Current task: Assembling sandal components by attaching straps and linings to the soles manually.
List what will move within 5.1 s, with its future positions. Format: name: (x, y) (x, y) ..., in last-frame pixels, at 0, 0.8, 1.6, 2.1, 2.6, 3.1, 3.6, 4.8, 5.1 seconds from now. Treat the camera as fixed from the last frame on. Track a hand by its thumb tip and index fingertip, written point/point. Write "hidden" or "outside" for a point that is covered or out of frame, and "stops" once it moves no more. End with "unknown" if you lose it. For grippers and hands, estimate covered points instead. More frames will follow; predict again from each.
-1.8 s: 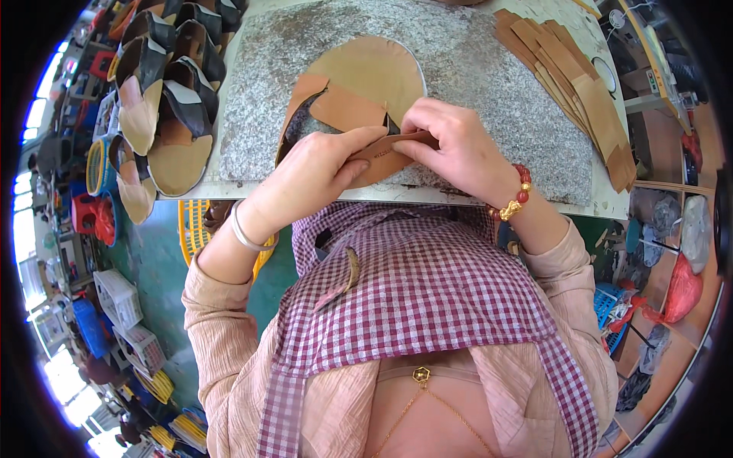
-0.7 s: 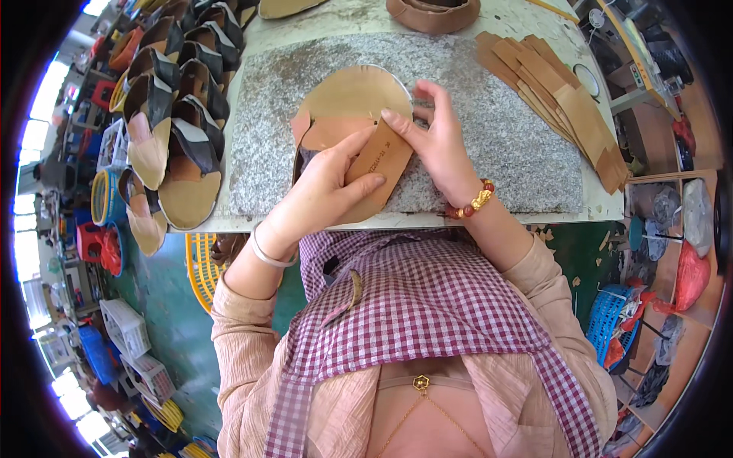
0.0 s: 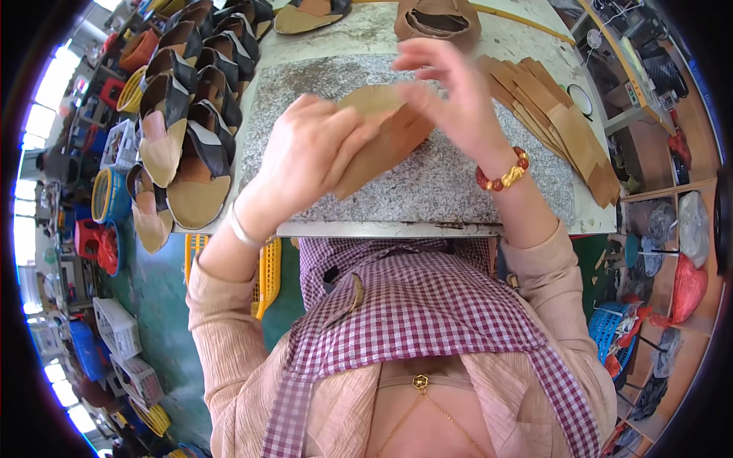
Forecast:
tan shoe upper with brown lining: (376, 135) (414, 82) (399, 93) (387, 107) (387, 116) (381, 109) (383, 119) (401, 80) (432, 18)
left hand: (368, 133)/(355, 135) (412, 119)/(399, 100) (402, 125)/(398, 110) (436, 156)/(434, 151) (418, 147)/(422, 154) (411, 126)/(414, 115) (332, 98)/(327, 79) (347, 72)/(362, 63) outside
right hand: (422, 55)/(421, 49) (431, 112)/(424, 93) (435, 119)/(422, 105) (455, 148)/(457, 133) (446, 165)/(442, 151) (438, 136)/(434, 123) (434, 104)/(430, 87) (475, 117)/(445, 89) (475, 45)/(478, 38)

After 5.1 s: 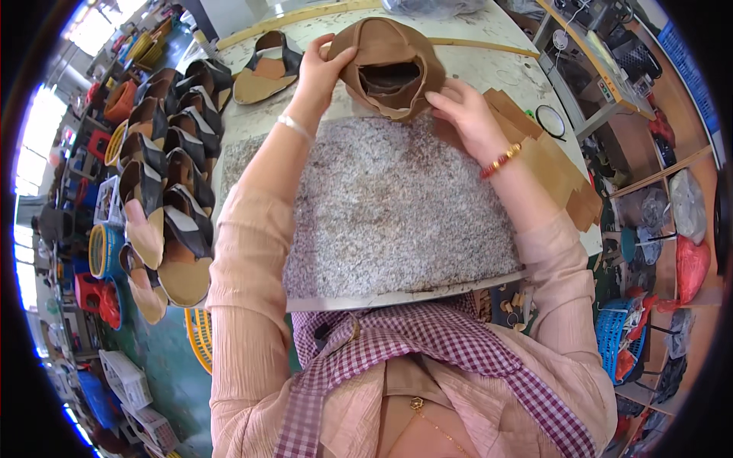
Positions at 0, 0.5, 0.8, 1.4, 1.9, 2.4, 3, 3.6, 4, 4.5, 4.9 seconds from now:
tan shoe upper with brown lining: (387, 66) (395, 81) stops
black and tan shoe upper: (267, 70) (265, 73) (277, 47) (322, 204) (334, 206) (283, 84) (338, 179) (328, 187) stops
brown lining strip: hidden hidden hidden hidden hidden (521, 148) (581, 103) (433, 266) (357, 264) (343, 237) (342, 237)
left hand: (349, 48)/(335, 39) (289, 57)/(270, 50) (274, 44)/(277, 36) (284, 241)/(308, 235) (349, 257)/(337, 251) (279, 77)/(274, 60) (356, 222)/(353, 200) (391, 293)/(396, 272) (329, 262)/(328, 256) (313, 230)/(304, 236) (311, 228)/(301, 235)
right hand: (429, 96)/(433, 83) (364, 134)/(364, 96) (381, 208)/(365, 172) (351, 249)/(340, 222) (369, 245)/(368, 230) (510, 141)/(517, 127) (567, 127)/(572, 118) (510, 180)/(526, 142) (378, 248)/(382, 243) (360, 220)/(374, 218) (359, 221)/(377, 219)

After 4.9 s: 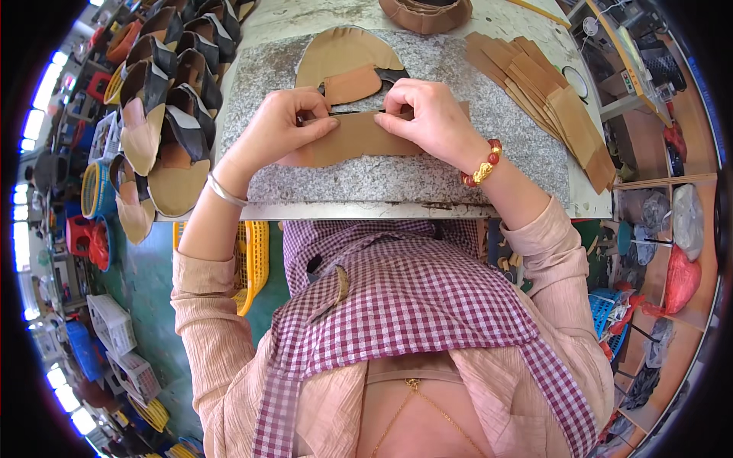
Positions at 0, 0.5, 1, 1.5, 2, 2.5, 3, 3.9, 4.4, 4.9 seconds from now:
black and tan shoe upper: (350, 78) (353, 82) (344, 86) (339, 95) (346, 107) (349, 106) (350, 107) (358, 100) (339, 91) (326, 82)
brown lining strip: (361, 136) (358, 144) (361, 151) (361, 154) (382, 172) (378, 171) (381, 172) (391, 171) (374, 150) (377, 136)
left hand: (326, 125)/(315, 131) (329, 127)/(320, 134) (330, 137)/(328, 140) (326, 143)/(325, 145) (345, 166)/(343, 167) (352, 162)/(350, 163) (357, 158)/(357, 157) (358, 139)/(371, 113) (312, 100)/(331, 97) (323, 113)/(313, 78)
right hand: (382, 120)/(401, 122) (372, 131)/(381, 126) (374, 128)/(378, 121) (373, 148)/(377, 141) (387, 167)/(398, 162) (388, 168)/(404, 164) (388, 176)/(409, 171) (380, 145)/(400, 149) (344, 135)/(366, 145) (401, 101)/(410, 87)

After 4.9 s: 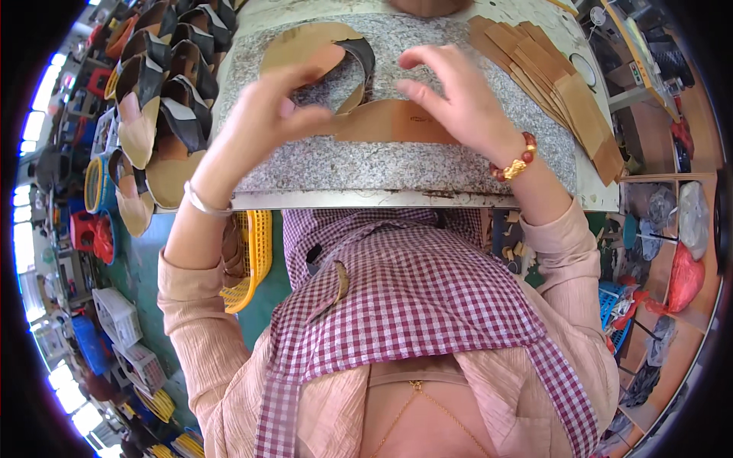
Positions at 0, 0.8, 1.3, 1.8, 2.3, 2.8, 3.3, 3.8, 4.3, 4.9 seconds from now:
black and tan shoe upper: (321, 66) (324, 93) (325, 94) (323, 95) (322, 98) (327, 101) (327, 103) (327, 111) (329, 125) (321, 126)
brown lining strip: (376, 121) (356, 147) (348, 151) (346, 157) (354, 161) (354, 161) (356, 163) (353, 171) (350, 185) (348, 179)
left hand: (319, 99)/(308, 63) (333, 154)/(333, 140) (329, 163)/(334, 149) (327, 157)/(343, 133) (329, 162)/(345, 142) (331, 158)/(340, 145) (328, 170)/(343, 155) (328, 180)/(345, 167) (340, 185)/(348, 178) (348, 178)/(344, 177)
right hand: (400, 85)/(410, 70) (367, 135)/(380, 125) (370, 146)/(377, 140) (364, 143)/(369, 140) (367, 140)/(379, 135) (364, 142)/(377, 136) (365, 151)/(373, 144) (363, 161)/(367, 153) (365, 167)/(366, 159) (370, 158)/(367, 150)

